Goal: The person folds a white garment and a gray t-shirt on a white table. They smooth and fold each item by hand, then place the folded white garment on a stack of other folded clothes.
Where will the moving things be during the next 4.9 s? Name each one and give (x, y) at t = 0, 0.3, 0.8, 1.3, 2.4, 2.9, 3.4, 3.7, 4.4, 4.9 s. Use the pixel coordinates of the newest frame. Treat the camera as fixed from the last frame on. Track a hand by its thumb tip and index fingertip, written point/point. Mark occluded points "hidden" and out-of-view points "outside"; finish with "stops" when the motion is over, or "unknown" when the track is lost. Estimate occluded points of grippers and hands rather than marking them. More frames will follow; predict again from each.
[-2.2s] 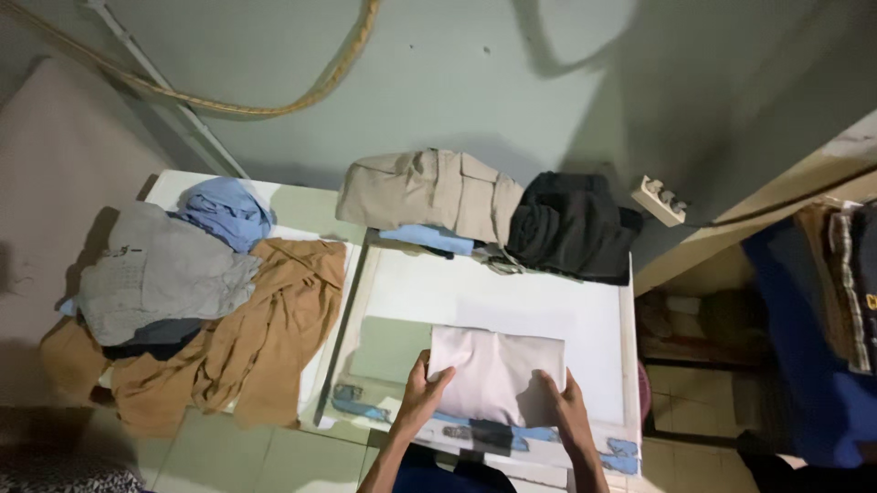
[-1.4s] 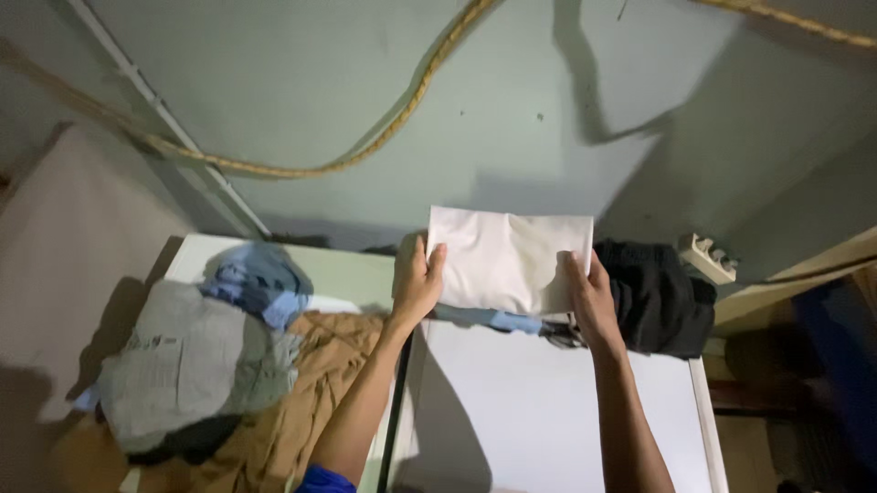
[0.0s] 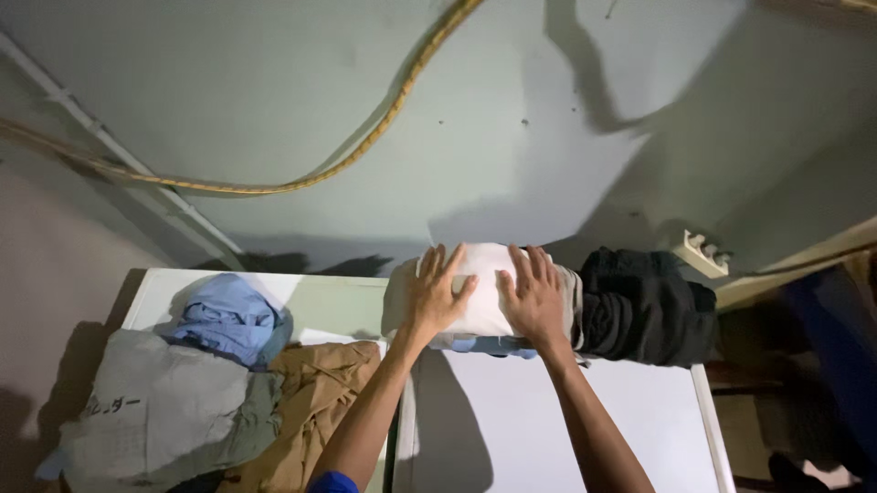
folded white garment: (484, 288) (484, 290) (488, 293) (490, 290) (471, 263) stops
left hand: (476, 280)/(460, 245) (476, 284)/(460, 247) (479, 286)/(464, 251) (480, 284)/(464, 247) (445, 450)/(458, 440) outside/(485, 485) outside outside outside (116, 489)/outside
right hand: (502, 276)/(513, 249) (501, 277)/(512, 251) (505, 279)/(515, 253) (505, 279)/(516, 251) (544, 444)/(535, 442) (571, 484)/(561, 476) (538, 489)/(528, 484) (472, 481)/(464, 476) (213, 459)/(206, 450) (160, 462)/(169, 450)

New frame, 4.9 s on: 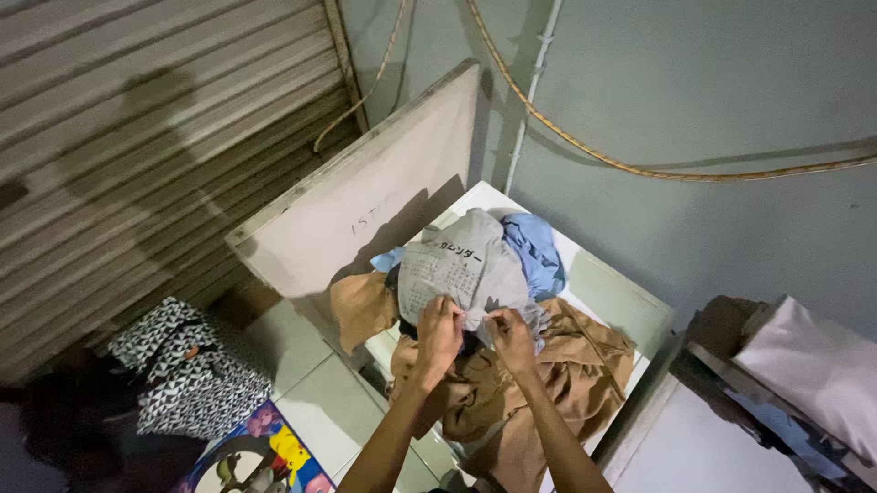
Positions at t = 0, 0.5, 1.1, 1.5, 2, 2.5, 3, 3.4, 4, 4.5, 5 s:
light gray printed t-shirt: (463, 268) (470, 295) (570, 383) outside outside outside outside outside outside outside outside
left hand: (463, 316)/(457, 312) (502, 357)/(499, 332) (599, 441)/(601, 420) outside outside outside outside outside outside outside outside
right hand: (486, 320)/(491, 316) (556, 356)/(551, 357) (709, 482)/(701, 478) outside outside outside outside outside outside outside outside

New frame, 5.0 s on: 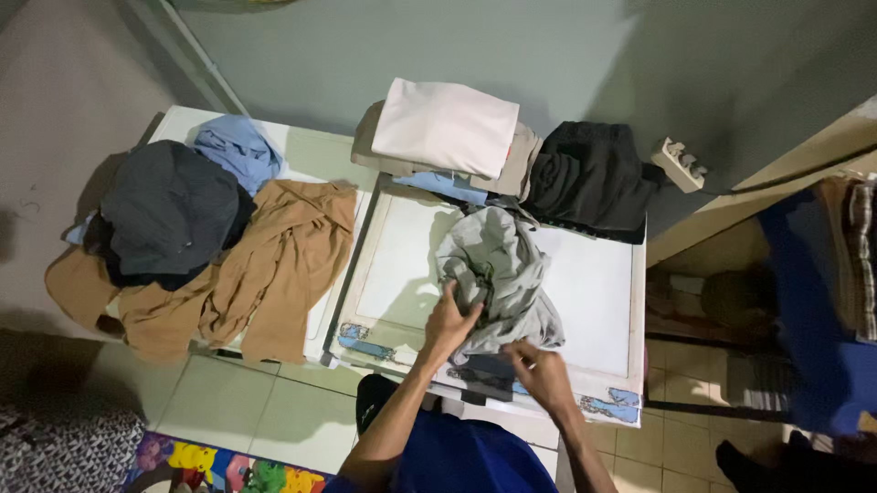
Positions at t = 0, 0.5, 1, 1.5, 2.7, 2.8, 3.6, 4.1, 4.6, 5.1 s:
light gray printed t-shirt: (499, 282) (499, 282) (512, 300) (501, 300) (502, 303) (498, 294) (489, 294) (495, 286) (485, 282) (479, 290)
left hand: (481, 304)/(451, 278) (488, 297)/(473, 287) (444, 276)/(438, 255) (456, 270)/(449, 243) (456, 232)/(455, 227) (443, 227)/(441, 223) (490, 261)/(488, 234) (483, 260)/(471, 254) (469, 319)/(461, 273) (439, 317)/(440, 267)
right hand: (510, 354)/(507, 349) (518, 294)/(545, 262) (580, 332)/(591, 319) (559, 326)/(557, 335) (558, 281)/(570, 277) (555, 263)/(562, 267) (544, 262)/(553, 259) (581, 279)/(588, 267) (566, 239)/(567, 242) (544, 295)/(546, 286)

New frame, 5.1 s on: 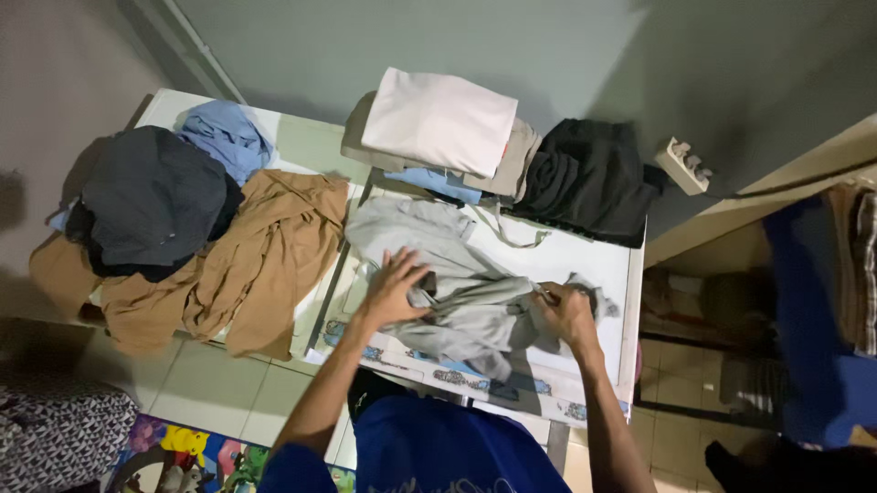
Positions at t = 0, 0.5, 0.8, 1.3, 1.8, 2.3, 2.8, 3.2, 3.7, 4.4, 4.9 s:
light gray printed t-shirt: (469, 290) (455, 296) (461, 295) (462, 282) (450, 282) (468, 287) (476, 285) (483, 288) (483, 289) (492, 282) (486, 282)
left hand: (429, 317)/(430, 266) (487, 307)/(481, 275) (481, 326)/(479, 293) (467, 332)/(482, 290) (502, 294)/(515, 264) (506, 313)/(519, 274) (521, 306)/(525, 253) (504, 301)/(495, 258) (476, 308)/(461, 258) (467, 311)/(447, 271) (439, 291)/(443, 273)
right hand: (535, 297)/(538, 288) (508, 299)/(516, 300) (530, 277)/(535, 278) (553, 238)/(549, 230) (526, 296)/(536, 274) (612, 273)/(615, 267) (629, 269)/(629, 260) (556, 319)/(571, 283) (601, 325)/(635, 291) (519, 337)/(533, 307) (518, 325)/(530, 300)

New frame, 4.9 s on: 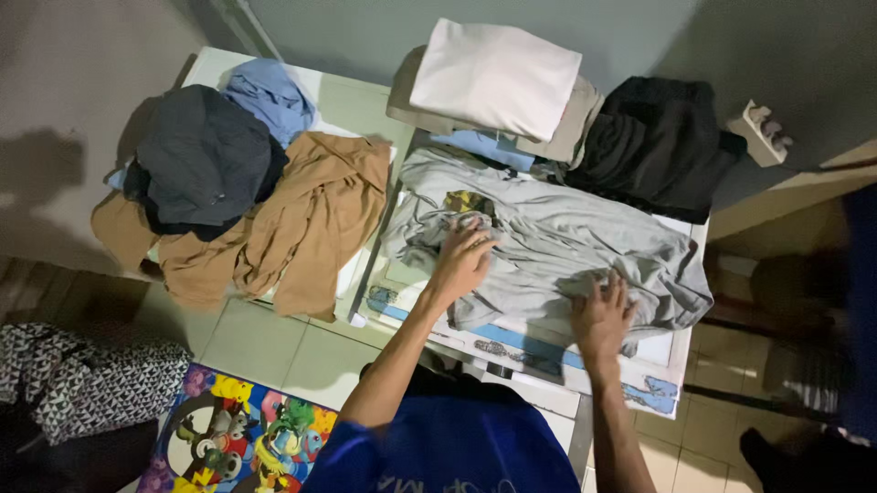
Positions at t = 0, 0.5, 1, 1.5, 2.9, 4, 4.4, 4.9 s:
light gray printed t-shirt: (541, 252) (538, 252) (534, 252) (532, 250) (534, 263) (535, 266) (524, 264) (527, 259)
left hand: (490, 259)/(496, 240) (470, 264)/(466, 252) (476, 263)/(472, 245) (451, 284)/(443, 260) (464, 273)/(462, 257) (448, 274)/(446, 257) (431, 293)/(418, 268) (447, 261)/(438, 235)
right hand: (572, 299)/(588, 273) (470, 316)/(468, 306) (426, 332)/(420, 324) (505, 306)/(507, 295) (516, 326)/(505, 313) (429, 238)/(427, 208) (441, 205)/(449, 170) (449, 203)/(452, 175)

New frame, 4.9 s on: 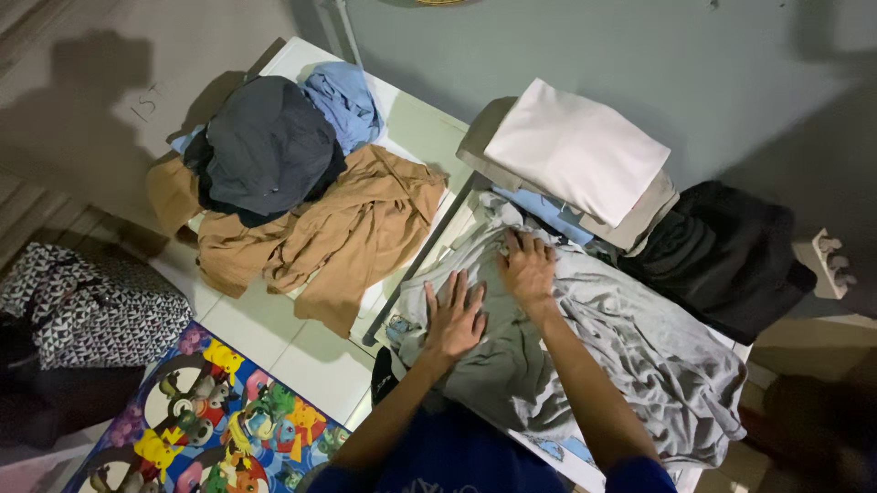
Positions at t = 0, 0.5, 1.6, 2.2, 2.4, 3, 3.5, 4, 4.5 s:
light gray printed t-shirt: (565, 337) (566, 338) (569, 341) (569, 351) (570, 353) (567, 366) stops
left hand: (482, 314)/(480, 285) (482, 316)/(474, 281) (508, 325)/(510, 291) (498, 356)/(488, 319) (534, 319)/(538, 286) (521, 351)/(514, 308) (520, 317)/(520, 294) (527, 257)/(560, 248) (530, 237)/(525, 219)
right hand: (499, 255)/(509, 228) (494, 274)/(493, 251) (623, 345)/(657, 320) (609, 396)/(635, 369) (617, 378)/(651, 358) (622, 401)/(652, 378) (626, 378)/(636, 362) (570, 278)/(585, 262) (577, 253)/(581, 247)

